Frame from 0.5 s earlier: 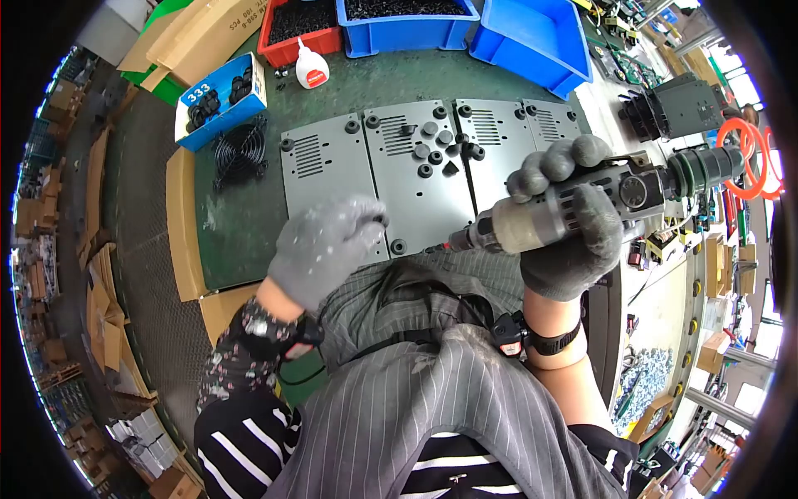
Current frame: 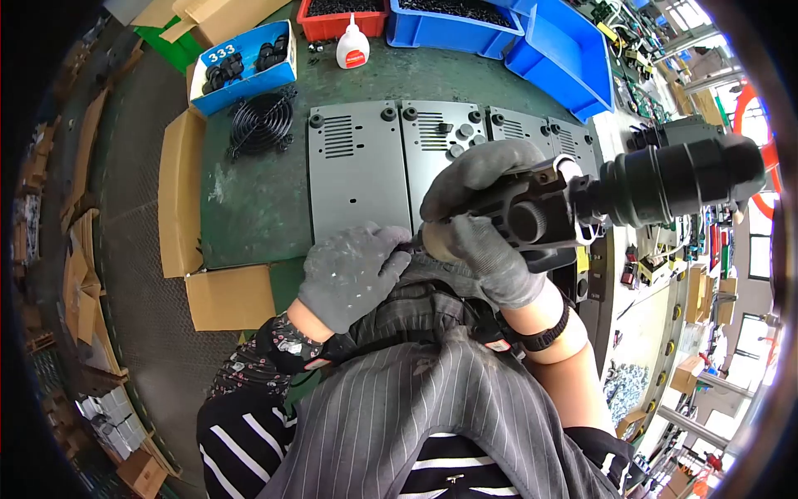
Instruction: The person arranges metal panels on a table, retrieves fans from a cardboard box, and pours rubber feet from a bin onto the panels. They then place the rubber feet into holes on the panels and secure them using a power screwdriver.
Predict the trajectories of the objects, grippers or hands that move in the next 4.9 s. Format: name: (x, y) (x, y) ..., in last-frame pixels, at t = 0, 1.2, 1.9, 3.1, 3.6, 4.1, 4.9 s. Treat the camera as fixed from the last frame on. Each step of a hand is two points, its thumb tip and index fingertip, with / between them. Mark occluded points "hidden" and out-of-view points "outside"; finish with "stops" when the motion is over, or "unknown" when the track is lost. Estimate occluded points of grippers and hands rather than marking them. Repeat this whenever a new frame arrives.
power screwdriver: (555, 206) (651, 228) (664, 247) (639, 224) (634, 234) (585, 211) (321, 195)
left hand: (401, 255)/(398, 235) (415, 177)/(434, 168) (474, 194)/(481, 227) (429, 165)/(431, 152) (438, 156)/(436, 151) (328, 227)/(324, 210) (321, 267)/(315, 249)
right hand: (452, 223)/(469, 175) (658, 229)/(663, 172) (668, 252)/(674, 206) (655, 223)/(654, 175) (655, 237)/(655, 180) (597, 206)/(595, 145) (253, 246)/(255, 196)

